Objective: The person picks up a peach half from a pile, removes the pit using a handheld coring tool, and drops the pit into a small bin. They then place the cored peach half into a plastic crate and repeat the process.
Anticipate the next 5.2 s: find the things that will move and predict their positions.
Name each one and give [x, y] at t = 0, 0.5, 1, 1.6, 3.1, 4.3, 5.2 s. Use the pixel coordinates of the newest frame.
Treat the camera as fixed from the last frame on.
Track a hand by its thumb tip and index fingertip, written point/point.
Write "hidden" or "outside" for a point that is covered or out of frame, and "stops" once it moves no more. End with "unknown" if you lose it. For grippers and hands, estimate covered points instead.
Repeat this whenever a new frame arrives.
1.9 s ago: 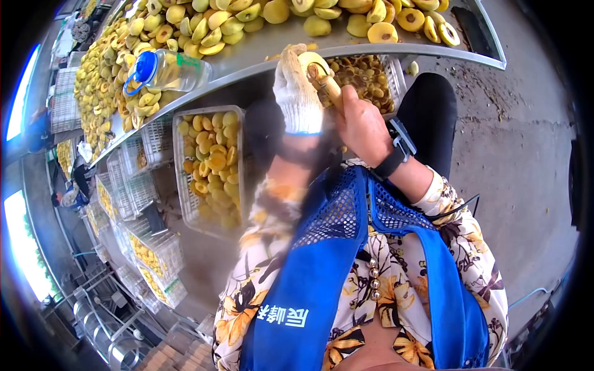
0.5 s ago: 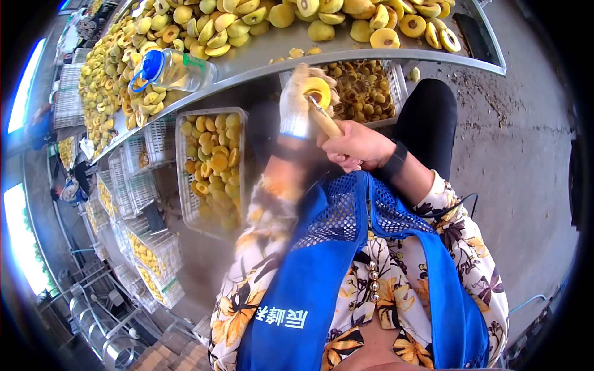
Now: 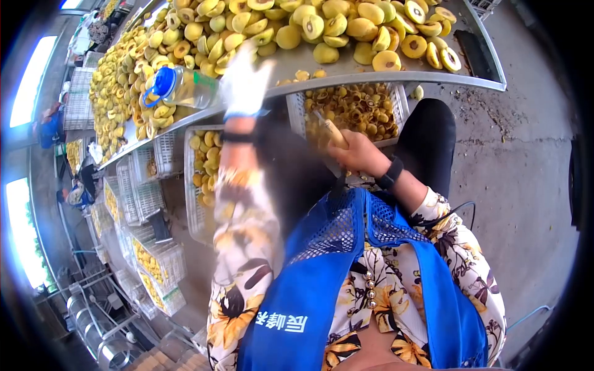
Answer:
wooden-handled coring tool: [334, 133] [381, 81] [333, 117] [332, 129] [326, 134] [330, 122] [337, 125]
yellow peach half: hidden [323, 57] [312, 110] [320, 117] [223, 152] hidden hidden
yellow-green peach half: [326, 53] [326, 53] [326, 53] [326, 53] [326, 53] [313, 103] [324, 105]
left hand: [271, 62]/[251, 45] [318, 69]/[318, 41] [293, 97]/[315, 96] [303, 96]/[322, 100] [222, 139]/[223, 138] [289, 94]/[304, 89] [308, 94]/[319, 92]
right hand: [330, 148]/[334, 147] [367, 94]/[365, 90] [329, 135]/[338, 123] [341, 149]/[349, 143] [325, 160]/[322, 158] [335, 140]/[343, 133] [344, 145]/[348, 138]

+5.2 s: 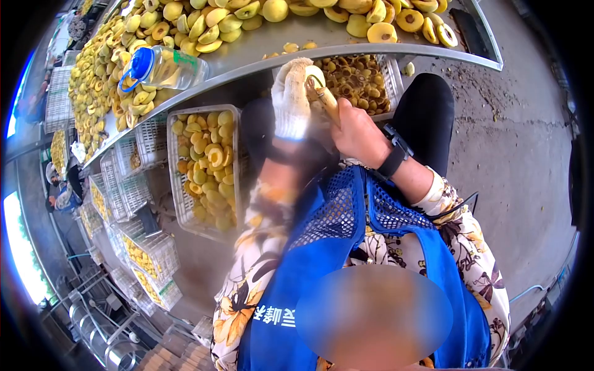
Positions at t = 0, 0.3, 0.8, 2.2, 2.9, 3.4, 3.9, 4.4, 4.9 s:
wooden-handled coring tool: [328, 100] [340, 79] [323, 86] [323, 115] [303, 142] [338, 96] [384, 77] [344, 78] [332, 97]
yellow-green peach half: [313, 78] [305, 88] [300, 81] [316, 88] [258, 105] hidden hidden hidden hidden
yellow peach half: hidden hidden hidden hidden hidden hidden outside [331, 106] [317, 90]
left hand: [295, 67]/[307, 64] [286, 58]/[314, 70] [269, 67]/[296, 63] [302, 67]/[319, 74] [237, 90]/[263, 91] [222, 74]/[210, 73] [338, 11]/outside [320, 81]/[333, 83] [303, 74]/[309, 71]
right hand: [336, 123]/[341, 115] [331, 101]/[340, 88] [314, 98]/[325, 100] [319, 142]/[320, 140] [306, 174]/[298, 169] [333, 115]/[336, 116] [370, 89]/[369, 87] [339, 96]/[336, 85] [339, 119]/[348, 112]

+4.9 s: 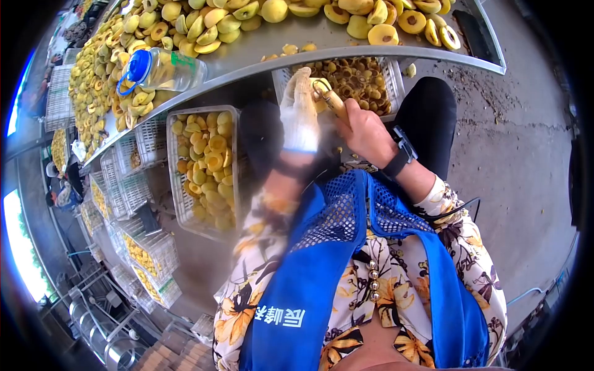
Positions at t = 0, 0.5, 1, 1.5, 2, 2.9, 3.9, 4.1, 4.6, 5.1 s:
wooden-handled coring tool: [333, 100] [329, 119] [326, 122] [314, 124] [328, 108] [337, 79] [329, 117] [321, 121] [323, 115] [332, 112]
yellow peach half: [318, 93] [322, 100] [319, 98] [304, 96] hidden hidden hidden hidden hidden hidden
large yellow peach half: [274, 10] [274, 10] [274, 10] [274, 10] [274, 10] [316, 102] [311, 101] [312, 101] [250, 105] hidden
left hand: [304, 77]/[310, 74] [316, 79]/[323, 81] [305, 81]/[319, 85] [281, 80]/[302, 87] [228, 52]/[215, 51] [302, 79]/[315, 68] [295, 77]/[311, 81] [296, 82]/[304, 86] [236, 91]/[251, 91] [259, 6]/[241, 3]
right hand: [340, 123]/[349, 115] [334, 137]/[340, 130] [323, 147]/[326, 144] [316, 155]/[314, 150] [325, 126]/[332, 129] [327, 96]/[324, 83] [333, 136]/[340, 128] [321, 139]/[327, 138] [322, 145]/[317, 138] [333, 129]/[340, 119]

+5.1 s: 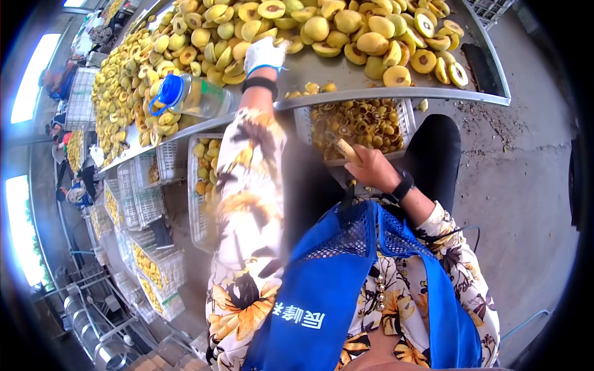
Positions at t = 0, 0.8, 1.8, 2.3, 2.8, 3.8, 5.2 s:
wooden-handled coring tool: [347, 150] [343, 117] [339, 152] [335, 161] [333, 165] [336, 167] [339, 158]
yellow peach half: [280, 45] [324, 132] [327, 135] [328, 142] [333, 143] [335, 146] [331, 138]
left hand: [285, 45]/[268, 40] [304, 116]/[322, 112] [322, 122]/[325, 118] [314, 125]/[325, 125] [321, 126]/[327, 123] [324, 128]/[333, 129] [309, 122]/[329, 124]
right hand: [348, 165]/[354, 156] [341, 131]/[346, 123] [347, 169]/[349, 160] [329, 183]/[332, 179] [331, 189]/[331, 183] [335, 190]/[331, 185] [343, 173]/[345, 166]

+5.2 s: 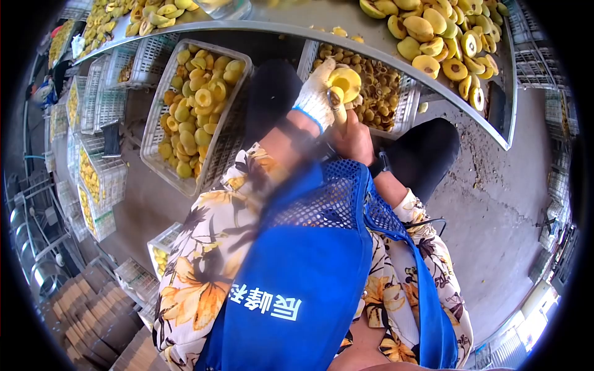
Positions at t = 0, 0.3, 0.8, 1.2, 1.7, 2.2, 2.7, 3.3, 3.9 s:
wooden-handled coring tool: [339, 109] [341, 110] [349, 112] [356, 113] [386, 100] [379, 93] [360, 86] [366, 91] [377, 95]
yellow peach half: [344, 84] [342, 85] [353, 87] [345, 87] [325, 78] [333, 77] [349, 97] [355, 103] hidden
left hand: [330, 58]/[348, 70] [326, 55]/[345, 66] [342, 54]/[364, 72] [329, 55]/[359, 73] [291, 51]/[327, 59] [320, 64]/[332, 65] [349, 90]/[355, 81] [354, 101]/[359, 95] [225, 67]/[214, 59]
right hand: [337, 126]/[341, 120] [329, 131]/[329, 125] [335, 134]/[331, 128] [346, 138]/[340, 131] [371, 113]/[373, 111] [364, 101]/[374, 99] [352, 101]/[357, 98] [354, 111]/[354, 107] [378, 105]/[384, 98]

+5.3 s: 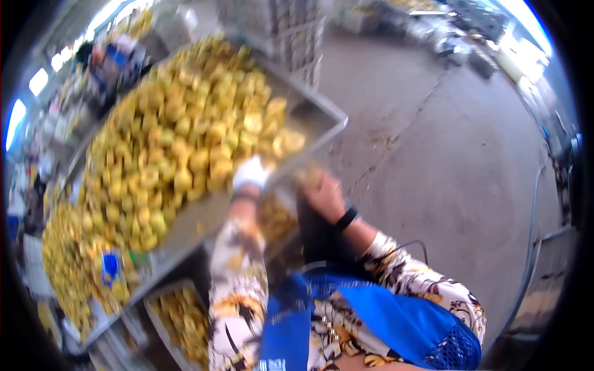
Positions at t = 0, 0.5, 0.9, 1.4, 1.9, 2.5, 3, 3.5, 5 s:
wooden-handled coring tool: [306, 176] [337, 175] [340, 176] [326, 173] [257, 193] [240, 253] [243, 259] [242, 259] [252, 234]
yellow peach half: hidden hidden hidden [215, 168] [246, 220] [222, 255] [224, 258] [226, 254] hidden
left hand: [271, 170]/[258, 159] [293, 148]/[287, 136] [279, 157]/[274, 147] [232, 190]/[233, 172] [225, 226]/[227, 212] [200, 256]/[216, 242] [202, 253]/[219, 244] [209, 250]/[221, 242] [177, 261]/[168, 260]
right hand: [306, 180]/[312, 173] [326, 184]/[327, 181] [328, 184]/[328, 180] [315, 183]/[316, 177] [249, 208]/[246, 206] [248, 265]/[253, 256] [256, 269]/[256, 261] [257, 270]/[257, 263] [252, 250]/[254, 248]

